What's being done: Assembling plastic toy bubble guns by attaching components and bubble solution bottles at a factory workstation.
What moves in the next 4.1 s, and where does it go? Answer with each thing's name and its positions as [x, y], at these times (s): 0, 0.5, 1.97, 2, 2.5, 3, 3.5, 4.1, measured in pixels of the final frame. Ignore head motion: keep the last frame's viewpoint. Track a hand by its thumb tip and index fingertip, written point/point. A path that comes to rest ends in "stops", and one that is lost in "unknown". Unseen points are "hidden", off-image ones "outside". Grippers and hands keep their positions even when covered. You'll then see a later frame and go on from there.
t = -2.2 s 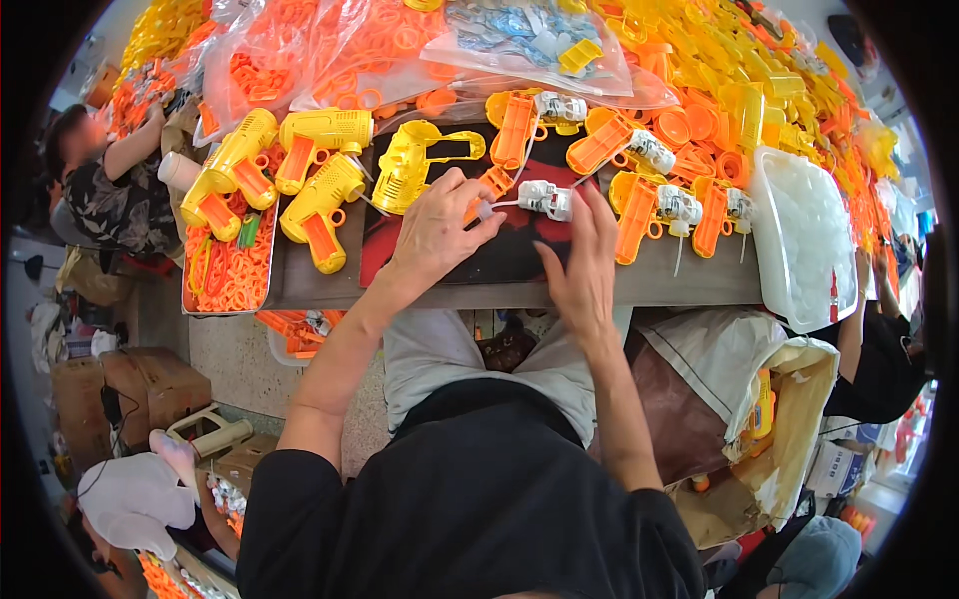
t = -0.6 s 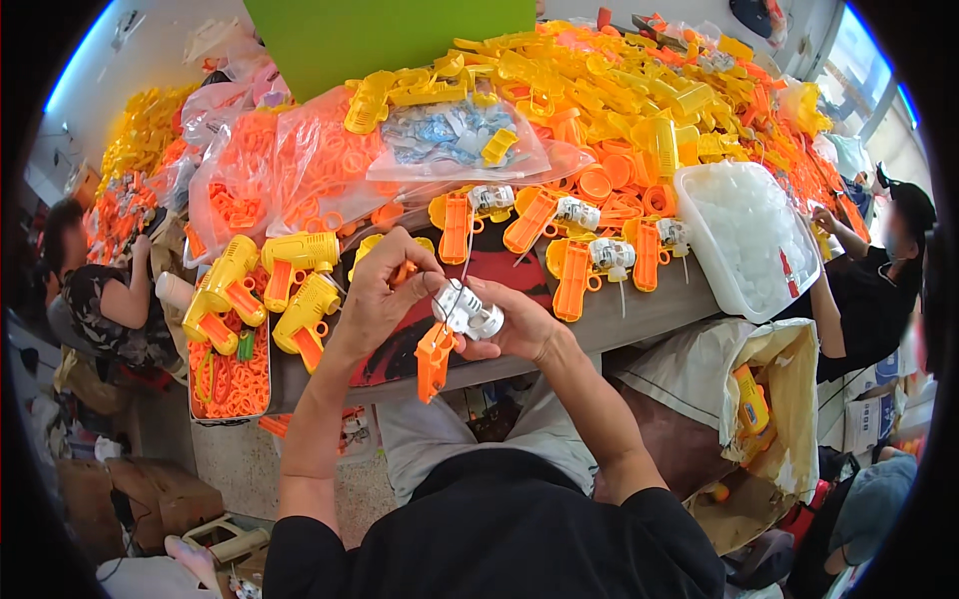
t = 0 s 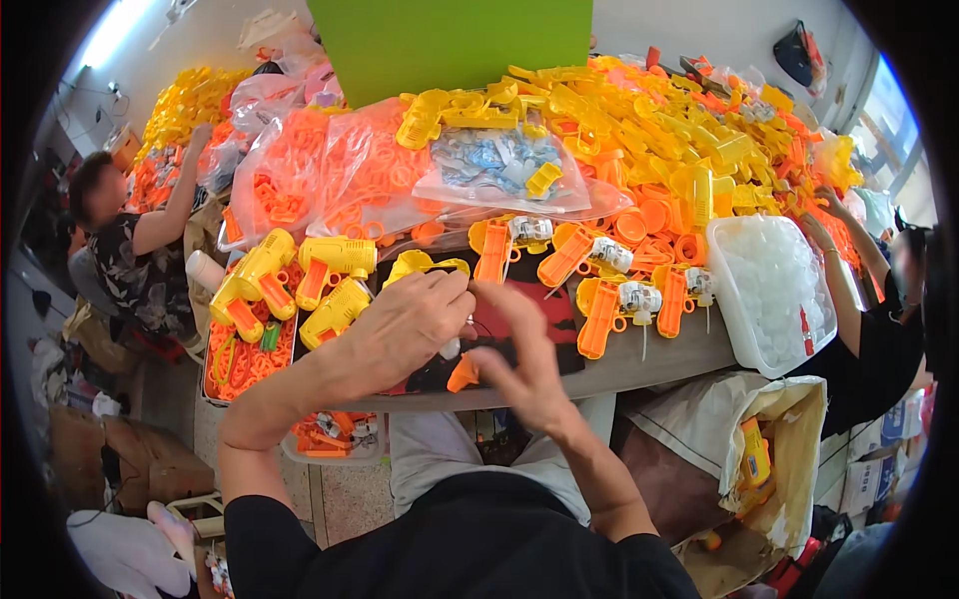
white bubble motor mechanism with tube: [454, 338] [492, 377] [653, 309] [650, 307] [653, 305] stops
orange battery compartment handle: [463, 373] [536, 401] [620, 301] [618, 299] [630, 284] stops
left hand: [465, 329]/[457, 314] [482, 348]/[461, 334] [617, 156]/[618, 143] [623, 149]/[622, 136] [626, 158]/[624, 150] [633, 161]/[632, 158] [628, 140]/[629, 137] [604, 115]/[618, 117]
right hand: [485, 336]/[498, 287] [482, 316]/[471, 303] [685, 272]/[674, 269] [682, 273]/[672, 271] [680, 286]/[671, 290] [678, 281]/[668, 281] [682, 275]/[673, 276] [684, 273]/[674, 275]

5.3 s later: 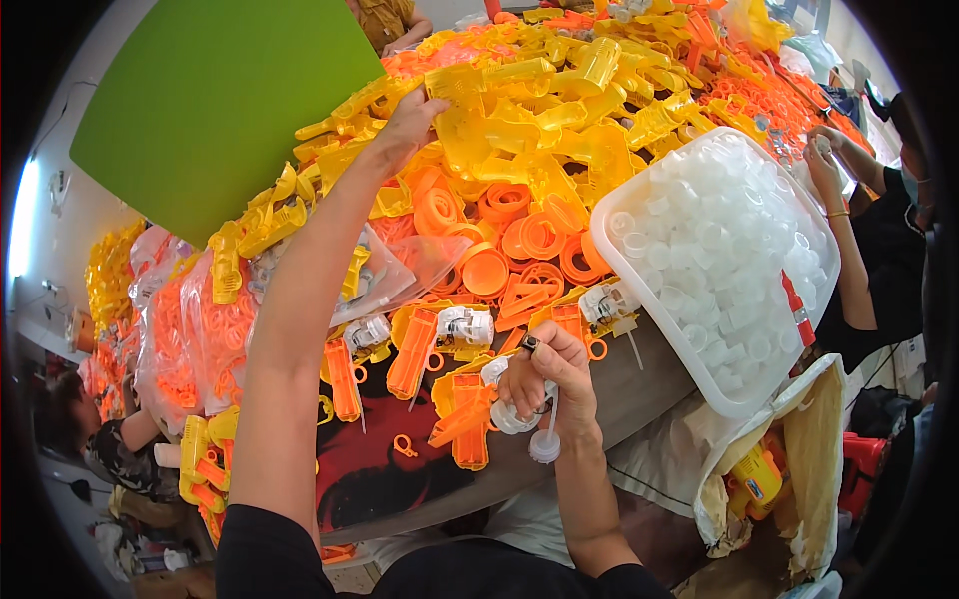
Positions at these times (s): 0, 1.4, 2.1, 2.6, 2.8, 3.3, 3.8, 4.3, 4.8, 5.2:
white bubble motor mechanism with tube: [512, 415] [381, 490] [374, 487] [374, 487] [374, 487] [374, 487] [379, 449] [375, 471] stops
orange battery compartment handle: [463, 418] [441, 436] [439, 430] [439, 430] [439, 430] [439, 430] [411, 419] [375, 420] [332, 471] [335, 449]
yellow gun shell half with solid grip: [458, 108] [331, 486] [326, 469] [325, 465] [329, 464] [317, 469] [325, 457] stops
left hand: [447, 97]/[453, 85] [341, 465]/[316, 454] [342, 455]/[327, 440] [343, 450]/[328, 435] [347, 454]/[333, 438] [347, 468]/[339, 460] [368, 444]/[351, 446] [358, 475]/[306, 453] [355, 475]/[319, 447] [350, 451]/[323, 440]
right hand: [541, 340]/[525, 353] [368, 463]/[374, 451] [371, 461]/[380, 454] [369, 460]/[375, 450] [372, 458]/[383, 444] [363, 448]/[370, 424] [434, 424]/[426, 388] [389, 433]/[395, 397] [361, 445]/[349, 431] [363, 438]/[357, 419]

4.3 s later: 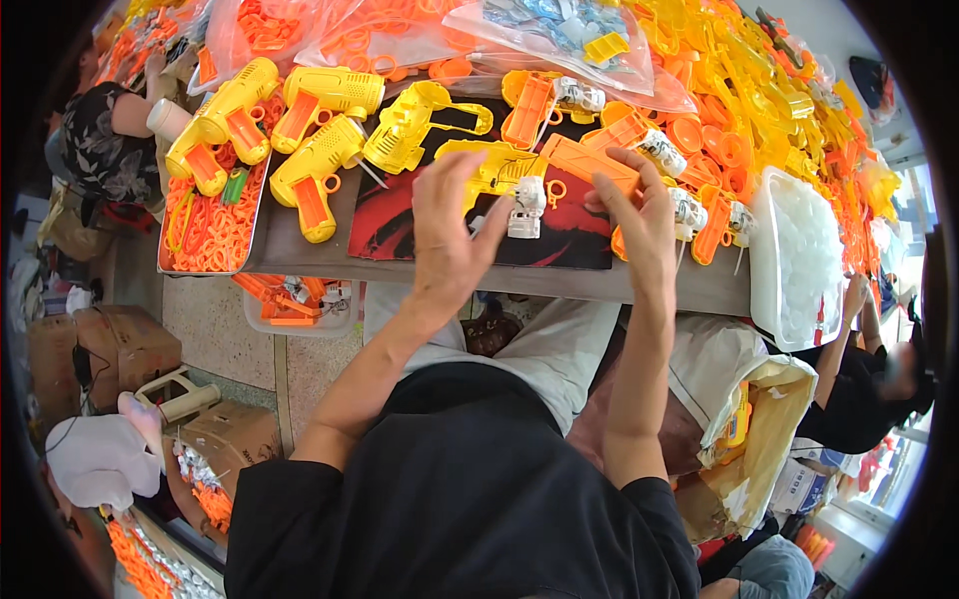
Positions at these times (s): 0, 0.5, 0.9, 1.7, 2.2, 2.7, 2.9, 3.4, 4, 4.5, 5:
orange battery compartment handle: [589, 163] [459, 188] [468, 170] [478, 166] [471, 166] [470, 179] [466, 181] [458, 211] [466, 210] [458, 224] [459, 219]
small orange ring trigger: [554, 192] hidden hidden hidden [555, 192] [566, 204] [562, 211] hidden hidden hidden [486, 219]
left hand: [513, 204]/[480, 144] [467, 210]/[461, 156] [475, 184]/[459, 154] [477, 190]/[476, 171] [470, 195]/[470, 180] [498, 233]/[486, 202] [498, 236]/[486, 213] [529, 142]/[547, 132] [484, 184]/[484, 157] [498, 187]/[481, 157] [496, 147]/[521, 125]
right hand: [584, 183]/[598, 160] [533, 178]/[531, 157] [509, 177]/[505, 158] [507, 173]/[504, 166] [572, 196]/[561, 180] [572, 210]/[578, 204] [569, 206]/[573, 205] [572, 233]/[571, 207] [489, 223]/[494, 202] [492, 243]/[492, 212] [521, 229]/[558, 190]

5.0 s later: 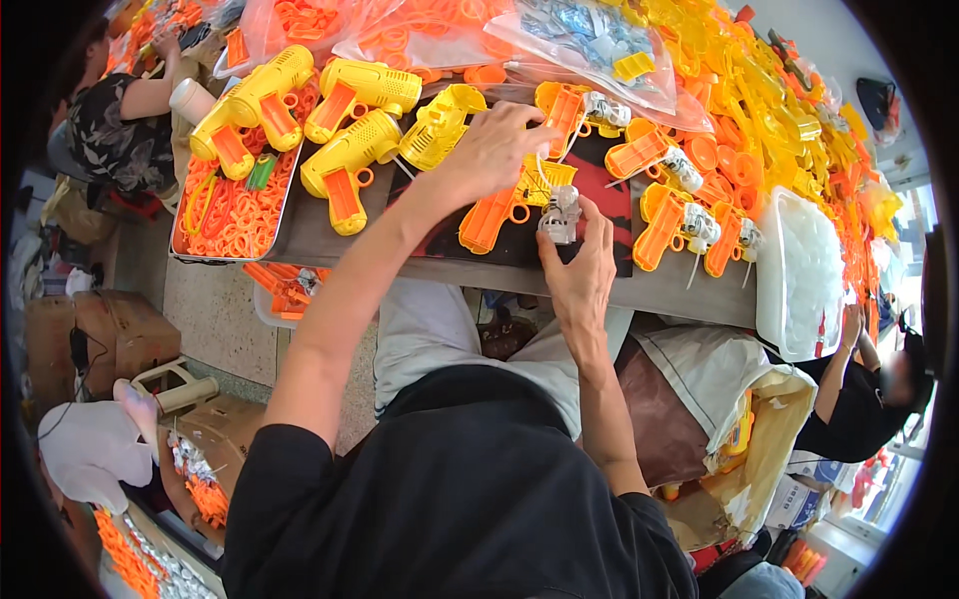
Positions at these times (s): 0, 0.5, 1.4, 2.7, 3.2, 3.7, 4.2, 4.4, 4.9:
white bubble motor mechanism with tube: [560, 214] [572, 187] [513, 193] [544, 179] [543, 178] [543, 175] [549, 199] [548, 198] [542, 192]
orange battery compartment handle: [487, 217] [487, 217] [487, 217] [477, 234] [481, 226] [472, 242] [525, 205] stops
small orange ring trigger: [518, 213] [518, 213] [518, 213] [505, 219] [499, 214] hidden hidden hidden [517, 230]
yellow gun shell half with solid grip: [536, 181] [536, 181] [540, 207] [541, 204] [541, 199] [539, 198] [531, 190] stops
left hand: [520, 153]/[546, 133] [531, 159]/[531, 144] [514, 215]/[520, 167] [512, 188]/[547, 160] [517, 185]/[544, 154] [510, 193]/[540, 156] [516, 261]/[528, 236] [513, 265]/[524, 244] [527, 251]/[532, 223]
right hand: [543, 233]/[580, 198] [576, 210]/[585, 181] [548, 241]/[556, 173] [535, 226]/[564, 150] [528, 217]/[564, 148] [523, 214]/[559, 143] [563, 212]/[582, 171] [547, 203]/[558, 179] [540, 202]/[548, 178]

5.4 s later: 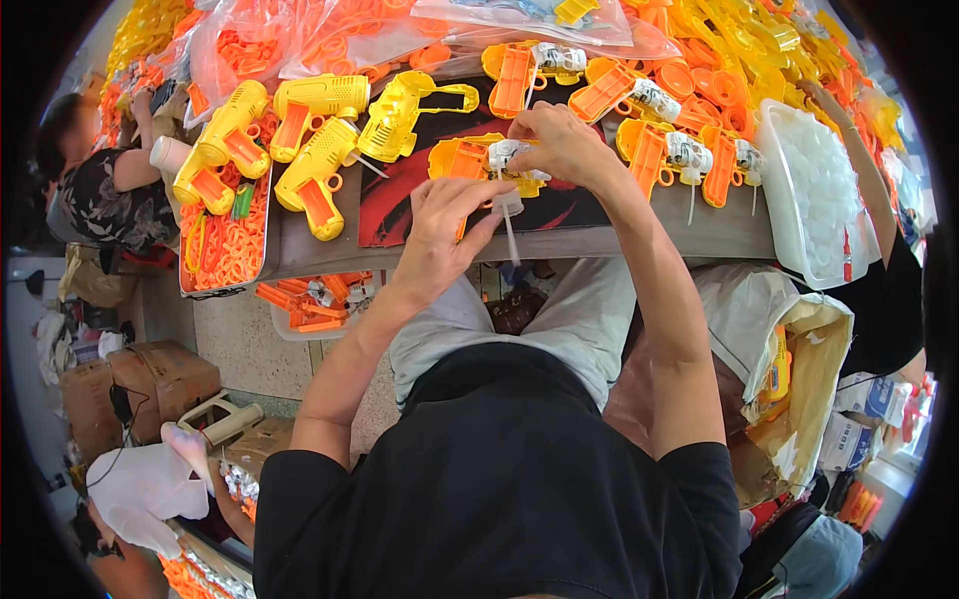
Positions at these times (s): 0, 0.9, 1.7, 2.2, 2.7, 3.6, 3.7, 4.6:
left hand: [502, 218]/[509, 191] [508, 199]/[533, 187] [499, 198]/[504, 182] [383, 115]/[372, 105] [500, 160]/[482, 141] [508, 176]/[510, 167] [507, 176]/[510, 166] [388, 126]/[372, 105]
right hand: [514, 168]/[517, 138] [517, 165]/[520, 140] [513, 167]/[521, 141] [513, 166]/[519, 140] [545, 149]/[550, 134] [531, 175]/[525, 156] [531, 174]/[525, 155] [534, 165]/[536, 149]

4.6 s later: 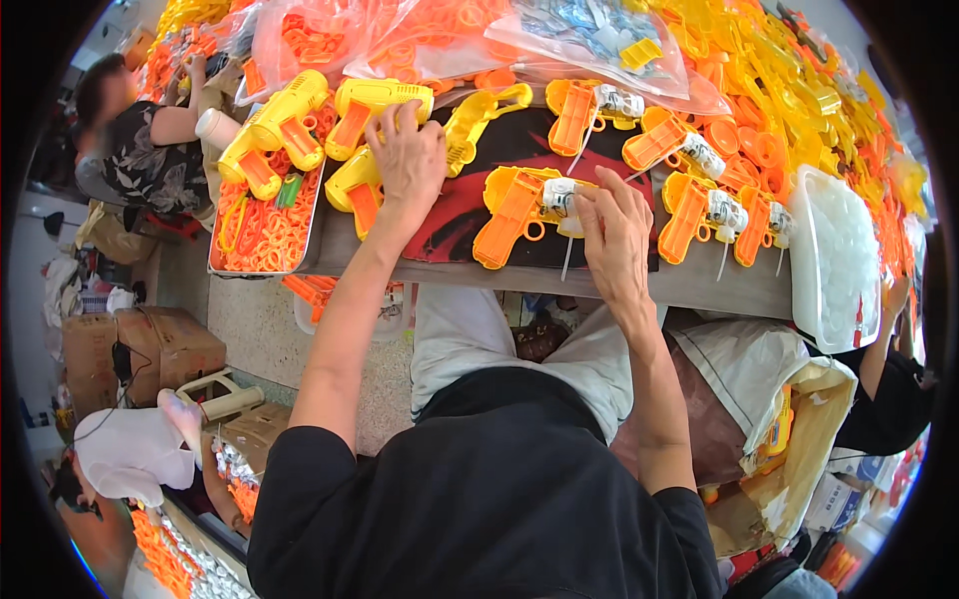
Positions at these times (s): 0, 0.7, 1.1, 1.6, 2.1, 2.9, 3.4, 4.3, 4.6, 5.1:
white bubble motor mechanism with tube: [568, 198] [574, 201] [574, 201] [579, 204] [584, 207] hidden hidden [593, 167] [460, 90] hidden
orange battery compartment handle: [508, 219] [508, 219] [508, 219] [494, 237] [491, 239] [492, 228] hidden hidden [540, 217] [509, 213]
small orange ring trigger: [533, 229] [533, 229] [533, 229] [524, 232] [519, 233] [520, 229] hidden hidden [530, 173] [503, 171]
yellow gun shell half with solid grip: [527, 192] [527, 192] [527, 192] hidden hidden hidden hidden hidden [487, 138] [489, 174]
yellow gun shell half with open grip frame: [470, 124] [513, 109] [557, 147] [562, 200] [566, 202] [544, 195] [569, 234] [536, 181] [469, 153] [483, 189]
left hand: [441, 140]/[428, 118] [510, 104]/[494, 76] [554, 189]/[569, 98] [535, 218]/[570, 169] [529, 223]/[558, 176] [522, 205]/[523, 148] [557, 257]/[568, 197] [527, 233]/[528, 157] [510, 214]/[499, 154] [463, 143]/[495, 145]
right hand: [581, 203]/[585, 187] [546, 101]/[533, 100] [616, 206]/[626, 167] [571, 231]/[590, 158] [573, 232]/[583, 165] [565, 227]/[581, 173] [545, 255]/[562, 177] [559, 233]/[603, 122] [559, 228]/[562, 177] [540, 256]/[547, 183]

